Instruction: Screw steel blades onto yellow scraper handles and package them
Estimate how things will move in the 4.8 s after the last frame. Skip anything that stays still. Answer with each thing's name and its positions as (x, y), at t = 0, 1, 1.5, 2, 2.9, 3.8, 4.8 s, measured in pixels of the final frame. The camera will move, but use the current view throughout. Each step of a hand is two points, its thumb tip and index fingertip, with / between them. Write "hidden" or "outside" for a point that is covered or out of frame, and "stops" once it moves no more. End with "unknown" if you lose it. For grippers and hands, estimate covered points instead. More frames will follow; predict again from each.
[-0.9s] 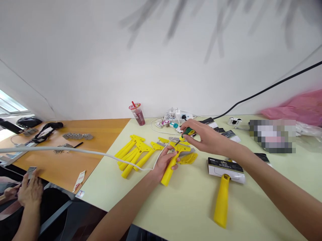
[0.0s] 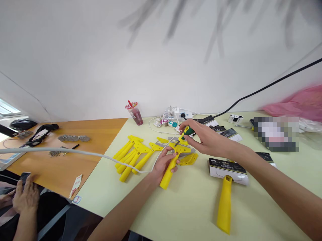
green and yellow screwdriver: (185, 133) (186, 135) (187, 134) (184, 134) (176, 140) (181, 135) (179, 135)
right hand: (185, 136)/(180, 131) (180, 138)/(182, 134) (181, 137)/(182, 135) (182, 137)/(179, 134) (167, 143)/(170, 140) (175, 141)/(175, 135) (174, 143)/(172, 131)

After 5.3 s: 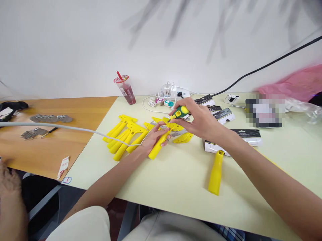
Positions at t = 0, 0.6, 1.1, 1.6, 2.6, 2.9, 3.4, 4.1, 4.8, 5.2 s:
yellow scraper handle: (162, 141) (156, 133) (156, 134) (157, 135) (161, 140) (161, 140) (160, 140) (161, 137) stops
green and yellow screwdriver: (180, 112) (175, 123) (173, 126) (182, 115) (189, 107) (189, 107) (189, 107) (189, 107) (183, 112) (185, 111)
left hand: (167, 127)/(164, 118) (153, 117)/(158, 117) (162, 123)/(158, 119) (161, 123)/(159, 118) (160, 121)/(163, 119) (164, 125)/(165, 119) (169, 129)/(166, 125) (166, 125)/(162, 123) stops
right hand: (173, 119)/(173, 111) (169, 130)/(170, 119) (169, 132)/(168, 123) (173, 124)/(177, 112) (179, 115)/(185, 103) (179, 116)/(184, 103) (178, 117)/(184, 104) (178, 118)/(184, 104) (174, 122)/(179, 110) (175, 119)/(182, 108)

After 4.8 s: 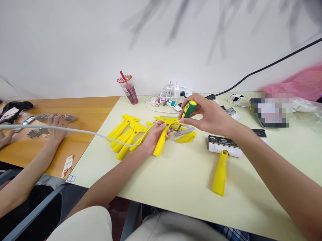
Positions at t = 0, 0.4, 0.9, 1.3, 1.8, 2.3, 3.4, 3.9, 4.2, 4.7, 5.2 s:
green and yellow screwdriver: (188, 111) (189, 110) (183, 116) (187, 112) (193, 104) (192, 105) (197, 105) (195, 106) (194, 107) (189, 111) (189, 111)
right hand: (178, 122)/(183, 109) (179, 118)/(186, 107) (177, 122)/(179, 116) (179, 119)/(182, 112) (183, 111)/(189, 103) (183, 113)/(189, 103) (186, 114)/(191, 104) (185, 115)/(191, 105) (184, 116)/(189, 106) (184, 118)/(181, 111) (184, 116)/(180, 113)

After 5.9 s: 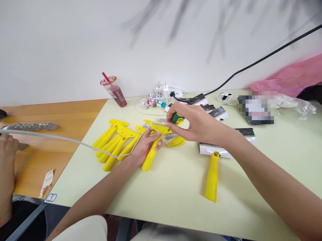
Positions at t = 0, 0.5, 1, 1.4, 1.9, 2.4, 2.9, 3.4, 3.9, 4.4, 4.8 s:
right hand: (169, 125)/(170, 122) (170, 125)/(171, 122) (169, 124)/(171, 119) (168, 121)/(173, 118) (174, 123)/(171, 116) (173, 121)/(171, 116) (173, 122)/(169, 116) (173, 121)/(170, 116) (177, 125)/(172, 118) (179, 122)/(174, 115) (179, 122)/(175, 116)

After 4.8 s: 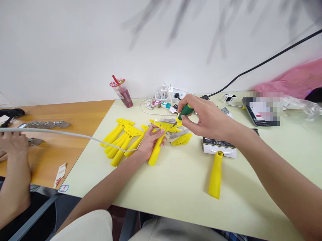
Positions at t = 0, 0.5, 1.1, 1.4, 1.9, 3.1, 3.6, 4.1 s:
green and yellow screwdriver: (184, 113) (183, 114) (185, 112) (180, 118) (176, 123) stops
right hand: (184, 120)/(180, 114) (185, 121)/(180, 115) (185, 120)/(181, 114) (181, 126)/(176, 119) (177, 129)/(172, 124) (177, 128)/(174, 123) stops

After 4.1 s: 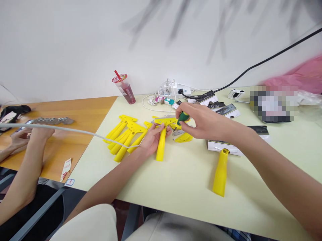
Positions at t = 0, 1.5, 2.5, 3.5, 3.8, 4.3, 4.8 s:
green and yellow screwdriver: (182, 118) (184, 116) (189, 109) stops
left hand: (166, 124)/(161, 124) (169, 127)/(164, 125) stops
right hand: (183, 124)/(180, 120) (185, 121)/(180, 117) (190, 114)/(186, 110) (190, 116)/(184, 111) (189, 117)/(185, 112) (190, 116)/(185, 112) (187, 117)/(184, 114)

